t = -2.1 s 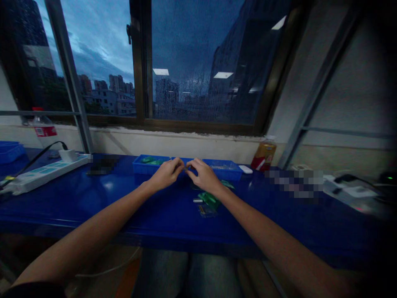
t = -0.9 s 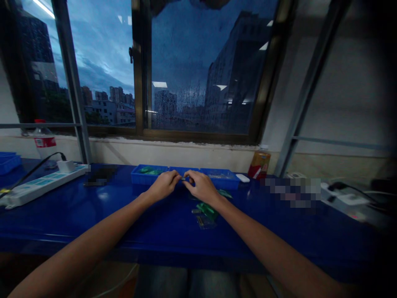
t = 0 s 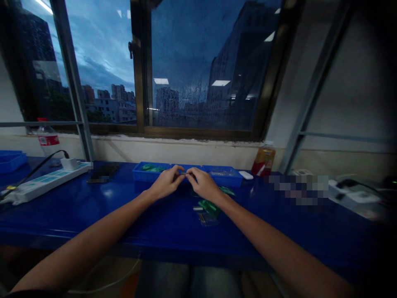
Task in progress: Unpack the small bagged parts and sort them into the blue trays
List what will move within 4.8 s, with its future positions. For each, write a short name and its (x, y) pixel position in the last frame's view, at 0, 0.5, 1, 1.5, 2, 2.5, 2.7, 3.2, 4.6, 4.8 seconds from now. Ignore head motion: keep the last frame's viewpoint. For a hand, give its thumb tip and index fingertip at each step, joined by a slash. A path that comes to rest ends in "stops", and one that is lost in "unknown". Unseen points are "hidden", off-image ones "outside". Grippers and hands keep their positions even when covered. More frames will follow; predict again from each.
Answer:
small silver cylindrical part: (185, 174) (184, 175) (186, 174) (185, 173) (185, 175) (185, 174) (185, 174) (195, 173) hidden hidden
small silver cylindrical part: (198, 209) (198, 209) (198, 209) (198, 209) (198, 209) (198, 209) (198, 209) (199, 209) (184, 174) (185, 174)
left hand: (184, 176)/(185, 173) (182, 173)/(181, 178) (183, 175)/(184, 176) (184, 175)/(184, 173) (183, 173)/(181, 179) (183, 174)/(183, 175) (183, 173)/(182, 179) (197, 211)/(197, 204) (183, 175)/(183, 176) (183, 174)/(182, 178)
right hand: (188, 175)/(186, 176) (186, 178)/(185, 175) (188, 175)/(186, 177) (187, 175)/(186, 177) (186, 178)/(185, 175) (186, 176)/(185, 174) (187, 176)/(186, 175) (196, 172)/(198, 173) (186, 177)/(186, 174) (187, 177)/(185, 176)

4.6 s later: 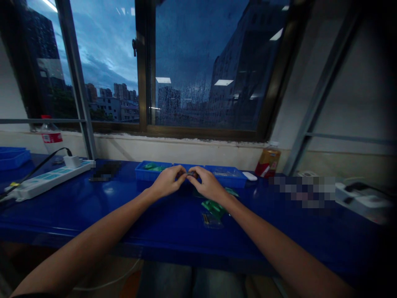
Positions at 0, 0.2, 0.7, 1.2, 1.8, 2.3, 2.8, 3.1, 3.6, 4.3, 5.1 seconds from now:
small silver cylindrical part: (187, 174) (188, 174) (188, 173) (189, 173) (189, 174) (190, 175) (188, 175) (189, 174) (189, 175) (199, 168) hidden
small green plastic bag: hidden hidden hidden hidden hidden hidden hidden hidden hidden (202, 193) (185, 165)
left hand: (187, 175)/(186, 176) (187, 174)/(185, 178) (186, 173)/(187, 175) (188, 176)/(189, 172) (187, 174)/(187, 177) (188, 176)/(189, 176) (185, 172)/(183, 180) (188, 175)/(188, 177) (186, 173)/(185, 181) (198, 195)/(199, 194) (178, 167)/(178, 169)
right hand: (189, 177)/(189, 174) (190, 177)/(189, 176) (190, 176)/(189, 171) (192, 173)/(191, 179) (191, 174)/(191, 180) (192, 174)/(192, 182) (190, 178)/(188, 174) (192, 174)/(191, 178) (190, 177)/(189, 175) (201, 168)/(202, 172) (200, 161)/(192, 169)

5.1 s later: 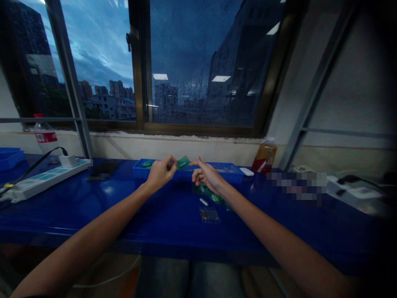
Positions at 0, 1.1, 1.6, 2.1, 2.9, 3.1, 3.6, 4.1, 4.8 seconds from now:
small green plastic bag: (182, 162) (187, 167) (190, 159) (183, 165) (186, 169) (186, 164) (183, 167) (191, 164) (148, 145)
left hand: (176, 164)/(176, 166) (180, 169)/(184, 166) (179, 173)/(187, 165) (181, 165)/(181, 169) (180, 162)/(180, 167) (179, 165)/(182, 164) (179, 160)/(181, 168) (190, 174)/(192, 168) (145, 148)/(147, 145)
right hand: (197, 157)/(189, 166) (193, 164)/(190, 173) (198, 163)/(191, 161) (193, 172)/(186, 162) (195, 174)/(187, 160) (192, 162)/(187, 171) (193, 170)/(183, 164) (194, 163)/(191, 169) (188, 172)/(183, 167)

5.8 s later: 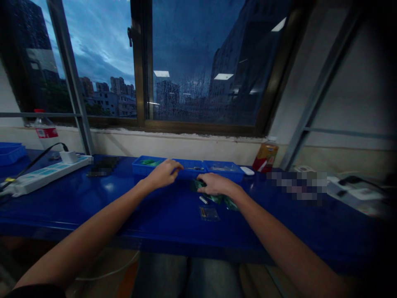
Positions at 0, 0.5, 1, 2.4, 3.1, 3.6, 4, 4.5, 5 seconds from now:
small green plastic bag: (198, 184) (189, 185) (185, 170) (187, 161) (191, 166) (183, 163) (191, 161) (182, 159) (180, 161)
left hand: (177, 170)/(183, 169) (186, 187)/(186, 180) (178, 168)/(182, 166) (179, 167)/(184, 166) (183, 169)/(187, 169) (180, 165)/(183, 164) (185, 171)/(188, 166) (179, 164)/(179, 162) (176, 158)/(181, 167)
right hand: (200, 191)/(197, 183) (186, 191)/(177, 182) unknown

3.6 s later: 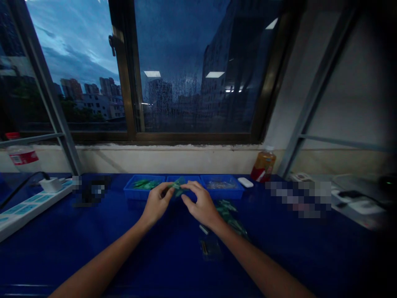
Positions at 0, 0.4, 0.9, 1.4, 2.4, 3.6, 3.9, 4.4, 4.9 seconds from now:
left hand: (175, 189)/(178, 186) (180, 196)/(184, 188) (174, 188)/(173, 185) (170, 182)/(176, 189) (172, 183)/(175, 188) (178, 194)/(183, 191) (177, 187)/(182, 193) (179, 195)/(183, 191) (171, 181)/(178, 190)
right hand: (185, 193)/(179, 188) (190, 185)/(184, 183) (187, 186)/(182, 187) (185, 190)/(177, 184) (184, 194)/(174, 187) (188, 184)/(183, 192) (186, 188)/(181, 186) (189, 183)/(184, 189) (184, 193)/(176, 187)

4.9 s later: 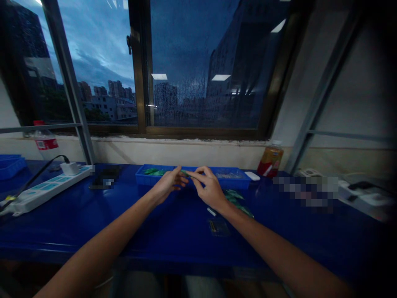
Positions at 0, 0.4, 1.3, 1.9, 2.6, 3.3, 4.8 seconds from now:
small green plastic bag: (185, 172) (195, 177) (154, 172) stops
small green plastic bag: hidden hidden (220, 207) (220, 207) (216, 204) (211, 194) (196, 177)
left hand: (182, 167)/(188, 177) (189, 180)/(196, 175) (151, 169)/(151, 168) (189, 181)/(188, 178) (192, 188)/(193, 185) (194, 190)/(194, 188) (187, 180)/(191, 180)
right hand: (194, 177)/(186, 173) (197, 170)/(190, 175) (217, 189)/(210, 187) (221, 200)/(214, 190) (213, 205)/(205, 202) (208, 197)/(208, 200) (201, 172)/(195, 179)

